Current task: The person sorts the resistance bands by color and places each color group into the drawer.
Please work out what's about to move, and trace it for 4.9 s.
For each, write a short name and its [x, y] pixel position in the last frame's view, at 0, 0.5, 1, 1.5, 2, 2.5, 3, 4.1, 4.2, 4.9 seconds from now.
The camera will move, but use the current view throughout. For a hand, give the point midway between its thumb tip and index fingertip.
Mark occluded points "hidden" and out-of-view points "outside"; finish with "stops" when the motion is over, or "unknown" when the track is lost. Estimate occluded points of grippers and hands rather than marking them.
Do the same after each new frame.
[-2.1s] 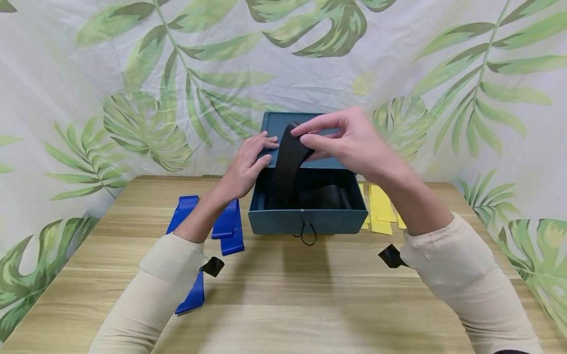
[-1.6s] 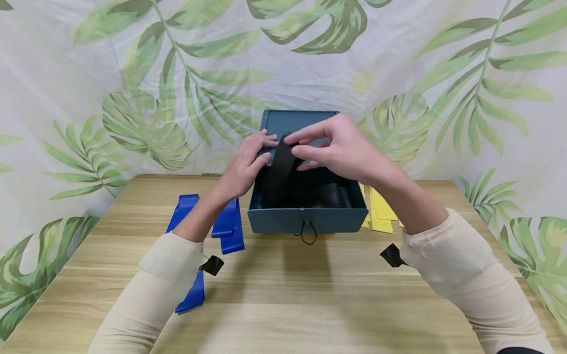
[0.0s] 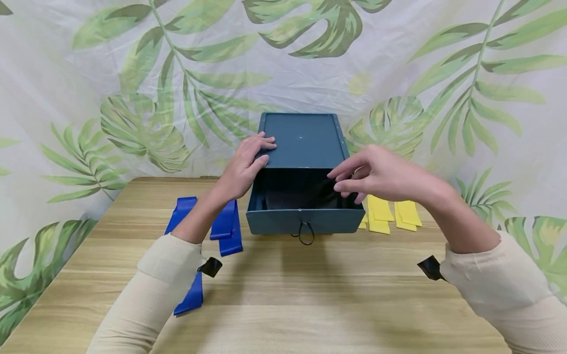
teal top drawer: [305, 212] [305, 212] [305, 212] [305, 212] [303, 198] [300, 183] stops
teal middle drawer: hidden hidden hidden hidden hidden [296, 206] [296, 206] [299, 214] [298, 217] [301, 231]
right hand: [323, 184] [339, 189] [302, 244] [294, 244] [295, 223] [295, 199] [304, 213] [289, 238] [289, 244] [293, 262]

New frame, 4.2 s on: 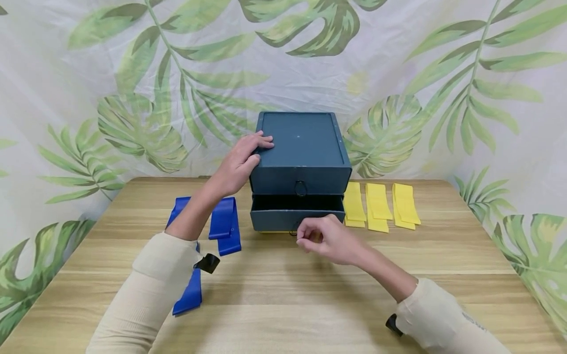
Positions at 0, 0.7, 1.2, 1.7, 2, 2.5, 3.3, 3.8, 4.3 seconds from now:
teal middle drawer: [297, 216] [300, 231] stops
yellow resistance band: [353, 205] [353, 205] [353, 205] [353, 205] [353, 205] [353, 205] [357, 217] [368, 189] [385, 162]
right hand: [288, 243] [292, 261] [327, 233] [358, 189] [353, 186] [344, 183] [343, 186] [351, 184] [360, 174]

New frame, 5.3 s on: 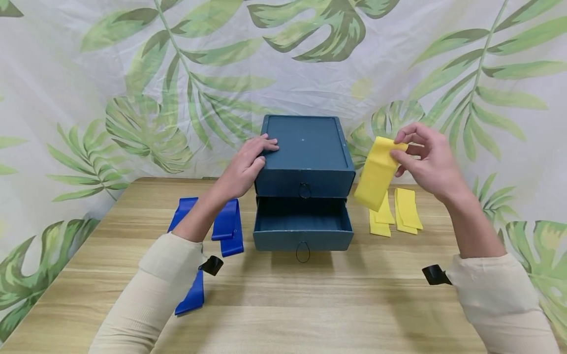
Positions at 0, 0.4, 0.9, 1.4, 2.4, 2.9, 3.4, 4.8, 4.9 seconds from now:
yellow resistance band: [377, 173] [379, 167] [358, 177] [320, 184] [262, 194] [275, 213] [298, 220] [312, 226] [312, 226]
right hand: [379, 151] [380, 148] [360, 152] [320, 163] [257, 179] [281, 206] [301, 219] [362, 198] [362, 196]

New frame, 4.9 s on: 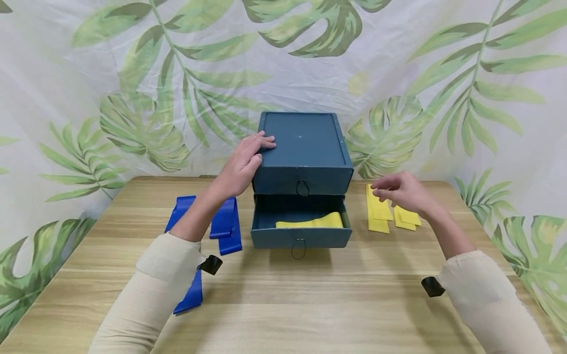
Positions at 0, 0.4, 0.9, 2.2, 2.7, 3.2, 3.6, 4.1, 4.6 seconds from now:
yellow resistance band: [378, 210] [378, 210] [378, 210] [378, 203] [374, 191] [374, 182] [376, 183] [363, 190] [332, 195]
right hand: [360, 191] [361, 186] [364, 183] [374, 186] [369, 179] [370, 168] [376, 164] [364, 169] [329, 178]

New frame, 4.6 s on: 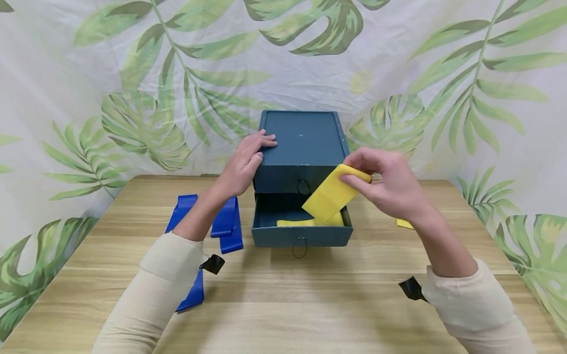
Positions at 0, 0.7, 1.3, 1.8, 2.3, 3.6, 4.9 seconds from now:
yellow resistance band: [333, 193] [301, 191] [269, 194] [286, 211] [302, 217] [305, 222] [305, 222]
right hand: [330, 176] [290, 175] [261, 178] [280, 200] [303, 213] [326, 202] [380, 189]

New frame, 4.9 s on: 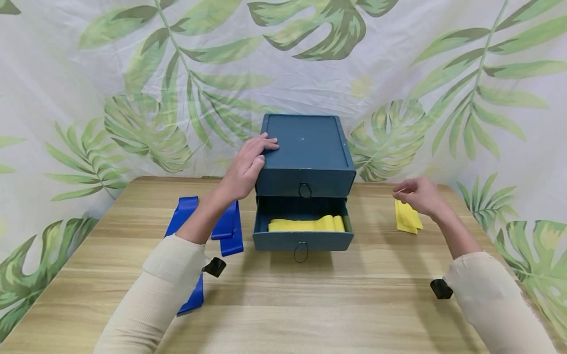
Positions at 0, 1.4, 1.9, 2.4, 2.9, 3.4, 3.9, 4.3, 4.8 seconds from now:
yellow resistance band: [408, 215] [406, 209] [407, 206] [407, 192] [397, 187] hidden hidden [360, 179] [292, 194]
right hand: [381, 193] [393, 192] [398, 189] [401, 177] [389, 169] [386, 165] [384, 154] [353, 157] [285, 176]

